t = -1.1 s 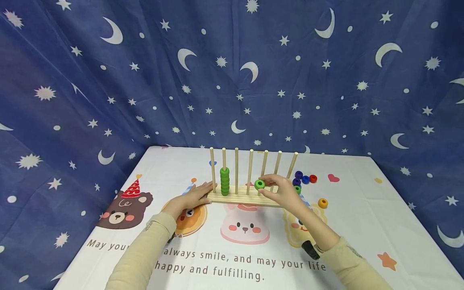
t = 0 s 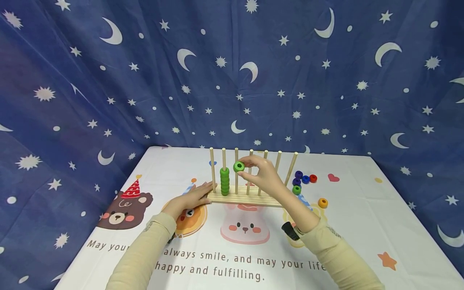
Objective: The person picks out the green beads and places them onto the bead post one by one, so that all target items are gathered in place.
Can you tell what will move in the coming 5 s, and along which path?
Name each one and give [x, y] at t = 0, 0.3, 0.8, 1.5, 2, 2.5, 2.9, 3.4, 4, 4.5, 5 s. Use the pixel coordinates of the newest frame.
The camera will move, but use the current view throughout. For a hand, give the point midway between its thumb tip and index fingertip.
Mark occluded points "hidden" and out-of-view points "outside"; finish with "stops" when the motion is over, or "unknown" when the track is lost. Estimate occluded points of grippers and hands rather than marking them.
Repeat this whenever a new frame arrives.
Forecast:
green bead: [239, 167] [237, 163] [233, 153] [228, 146] [224, 146] [223, 157] [225, 166] stops
right hand: [238, 168] [236, 164] [231, 154] [226, 147] [222, 148] [222, 148] [223, 148] [225, 148] [231, 147] [248, 150] [266, 157]

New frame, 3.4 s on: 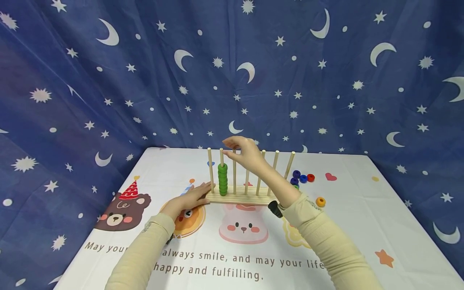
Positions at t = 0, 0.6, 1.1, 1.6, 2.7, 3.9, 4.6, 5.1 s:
right hand: [223, 148] [228, 147] [246, 150] [263, 156] [295, 177] [293, 183] [294, 189] [294, 190]

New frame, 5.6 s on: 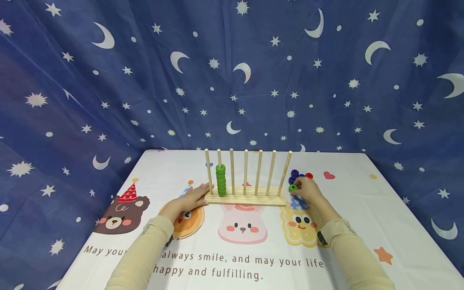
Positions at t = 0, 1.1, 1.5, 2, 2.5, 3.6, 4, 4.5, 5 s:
green bead: [293, 188] [294, 186] [295, 181] [295, 179] [294, 179] [271, 176] [262, 174] [253, 172] [245, 167]
right hand: [292, 190] [294, 187] [295, 183] [295, 181] [295, 180] [271, 177] [261, 175] [252, 172] [245, 168]

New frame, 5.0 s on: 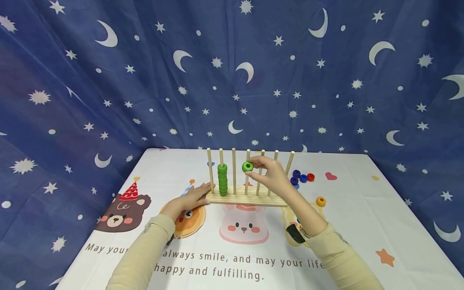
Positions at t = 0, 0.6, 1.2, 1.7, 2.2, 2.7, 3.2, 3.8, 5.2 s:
green bead: [247, 167] [239, 157] [230, 149] [226, 146] [224, 146] [222, 146] [221, 150] [222, 161] [222, 161]
right hand: [247, 167] [238, 158] [228, 151] [224, 148] [221, 147] [219, 148] [218, 151] [223, 148] [244, 157]

